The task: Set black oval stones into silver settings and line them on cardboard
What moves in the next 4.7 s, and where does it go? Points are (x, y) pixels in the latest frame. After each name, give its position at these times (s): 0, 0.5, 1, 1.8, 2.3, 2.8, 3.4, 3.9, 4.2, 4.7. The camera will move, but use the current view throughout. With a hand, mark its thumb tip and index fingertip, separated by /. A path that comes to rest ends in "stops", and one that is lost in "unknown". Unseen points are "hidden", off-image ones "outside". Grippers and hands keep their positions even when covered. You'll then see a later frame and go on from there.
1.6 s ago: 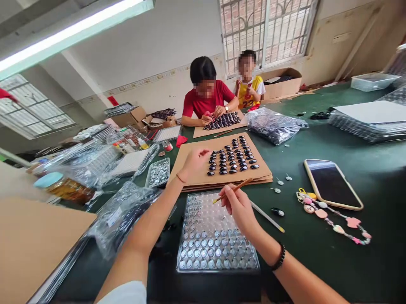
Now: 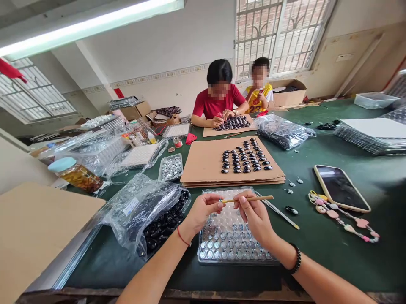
thin wooden pick-up stick: (249, 199) (279, 186) (259, 193) (257, 196) (261, 195) (265, 194) (270, 191) (259, 193) stops
small silver setting: (223, 202) (246, 183) (234, 192) (233, 197) (238, 193) (243, 191) (241, 188) (232, 196) (230, 201) (230, 200)
left hand: (225, 205)/(224, 199) (205, 185)/(203, 182) (193, 159)/(190, 153) (216, 147)/(223, 147) (215, 144)/(219, 145) (219, 139)/(222, 138) (219, 169)/(220, 166) (179, 215)/(177, 210) (179, 217)/(180, 212) (201, 182)/(206, 185)
right hand: (242, 197)/(236, 202) (272, 184)/(262, 189) (254, 190)/(245, 194) (252, 193)/(245, 202) (256, 191)/(249, 199) (260, 190)/(252, 197) (262, 188)/(253, 192) (253, 192)/(246, 197) stops

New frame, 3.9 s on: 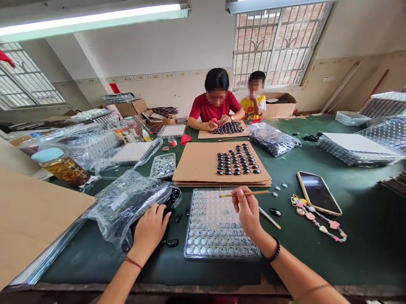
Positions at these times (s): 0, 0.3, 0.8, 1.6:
black oval stones: hidden hidden (189, 191) (208, 202)
left hand: (168, 214)/(166, 209) (168, 215)/(169, 211) (192, 182)/(197, 185) (213, 200)/(215, 198)

